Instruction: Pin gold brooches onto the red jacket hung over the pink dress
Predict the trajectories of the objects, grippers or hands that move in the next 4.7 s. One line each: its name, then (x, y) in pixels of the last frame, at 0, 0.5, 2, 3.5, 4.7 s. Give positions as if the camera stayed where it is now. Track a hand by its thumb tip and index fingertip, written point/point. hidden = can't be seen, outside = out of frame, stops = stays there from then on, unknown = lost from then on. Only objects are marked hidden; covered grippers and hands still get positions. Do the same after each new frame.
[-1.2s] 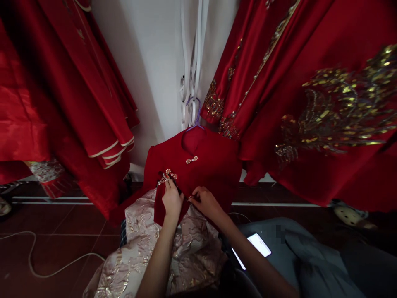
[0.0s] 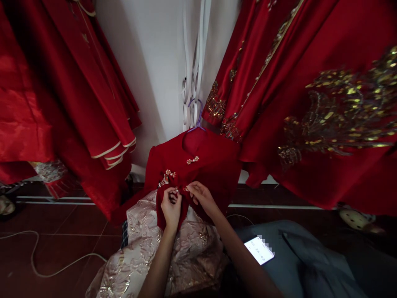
right hand: (189, 188)/(189, 188) (184, 188)/(183, 189) (184, 192)/(183, 189) stops

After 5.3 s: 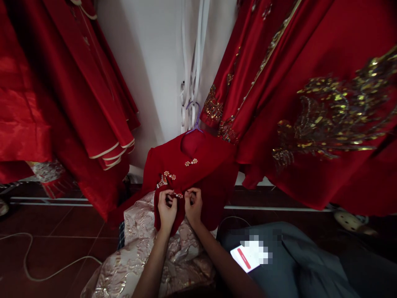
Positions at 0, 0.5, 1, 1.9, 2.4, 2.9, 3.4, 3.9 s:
left hand: (174, 200)/(174, 195) (178, 199)/(176, 196) (178, 199)/(176, 197) (169, 178)/(168, 177) (171, 176)/(172, 174) (170, 173)/(171, 173) (171, 175)/(171, 175) (178, 166)/(186, 167)

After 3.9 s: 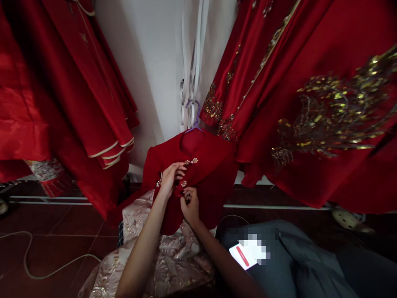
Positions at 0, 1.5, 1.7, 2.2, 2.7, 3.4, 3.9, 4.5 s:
red jacket: (195, 175) (195, 178) (195, 178) (195, 177) (196, 178) (170, 177) (149, 199) (147, 190)
pink brocade dress: (172, 255) (172, 255) (172, 255) (172, 255) (172, 255) (172, 255) (188, 227) (189, 220)
left hand: (178, 164)/(185, 165) (191, 163)/(190, 161) (192, 161)/(190, 161) (192, 160)/(190, 162) (189, 160)/(189, 158) (148, 154)/(149, 148) (152, 167)/(149, 159) (155, 150)/(154, 155)
right hand: (185, 198)/(185, 192) (211, 148)/(204, 141) (217, 149)/(211, 143) (215, 152)/(205, 147) (205, 149)/(194, 144) (218, 147)/(225, 148) (229, 155)/(226, 158) (249, 151)/(246, 151)

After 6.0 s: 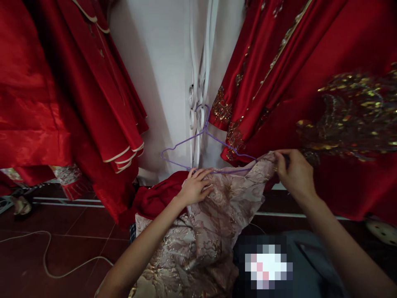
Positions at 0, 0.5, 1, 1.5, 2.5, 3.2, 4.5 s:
red jacket: (158, 196) (158, 196) (158, 196) (158, 196) (158, 196) (164, 182) (167, 178)
pink brocade dress: (202, 232) (203, 227) (201, 228) (205, 227) (203, 226) (203, 227) (189, 252)
left hand: (214, 190)/(212, 189) (216, 187)/(216, 188) (205, 175)/(208, 177) (159, 164)/(161, 164) (165, 159)/(169, 154) (170, 138)/(169, 140) (178, 147)/(178, 153)
right hand: (277, 156)/(275, 153) (264, 141)/(263, 138) (239, 145)/(238, 144) (240, 144)/(239, 143) (240, 145)/(239, 145) (240, 148)/(239, 149) (203, 168)/(201, 163)

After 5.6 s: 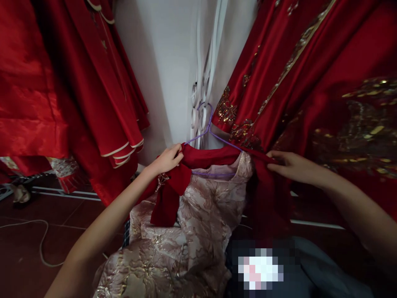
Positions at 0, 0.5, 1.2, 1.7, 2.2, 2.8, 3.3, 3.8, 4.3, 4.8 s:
red jacket: (177, 177) (205, 158) (203, 164) (203, 165) (201, 167) (201, 165) (202, 163) (196, 169) (197, 176) (199, 175)
left hand: (182, 154)/(181, 156) (181, 160)/(179, 158) (202, 169)/(207, 163) (198, 175)/(194, 171) (198, 181)/(202, 178) (201, 178)/(201, 180) (203, 179)/(204, 182) (191, 188)/(192, 192) (189, 182)/(195, 192) (177, 187)/(181, 188)
right hand: (267, 165)/(272, 159) (202, 174)/(201, 173) (210, 174)/(208, 168) (206, 175)/(205, 169) (207, 176)/(207, 170) (207, 177)/(205, 168) (204, 177)/(203, 167) (229, 199)/(227, 203) (200, 196)/(198, 187) (182, 192)/(187, 180)

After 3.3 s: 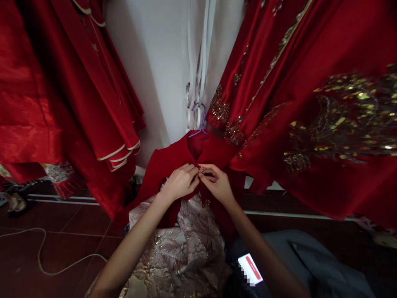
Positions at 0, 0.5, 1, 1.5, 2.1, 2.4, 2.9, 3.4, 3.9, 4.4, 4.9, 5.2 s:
red jacket: (197, 162) (192, 168) (194, 174) (196, 174) (196, 174) (196, 173) (196, 172) (196, 172) (195, 171) (195, 171) (196, 172) (195, 178)
left hand: (200, 178)/(201, 180) (188, 187)/(190, 191) (186, 182)/(193, 191) (174, 187)/(179, 188) (174, 186)/(169, 180) (176, 186)/(172, 180) (176, 186)/(173, 180) (176, 184)/(174, 179) (175, 184)/(174, 180) (176, 183)/(176, 179) (175, 191)/(170, 183) (179, 207)/(177, 198)
right hand: (201, 176)/(199, 166) (226, 196)/(224, 200) (198, 194)/(195, 186) (180, 191)/(184, 180) (184, 185)/(181, 182) (183, 184)/(181, 180) (183, 182)/(181, 178) (183, 182)/(181, 178) (182, 181)/(180, 178) (183, 180)/(181, 177) (186, 181)/(181, 178) (195, 205)/(197, 197)

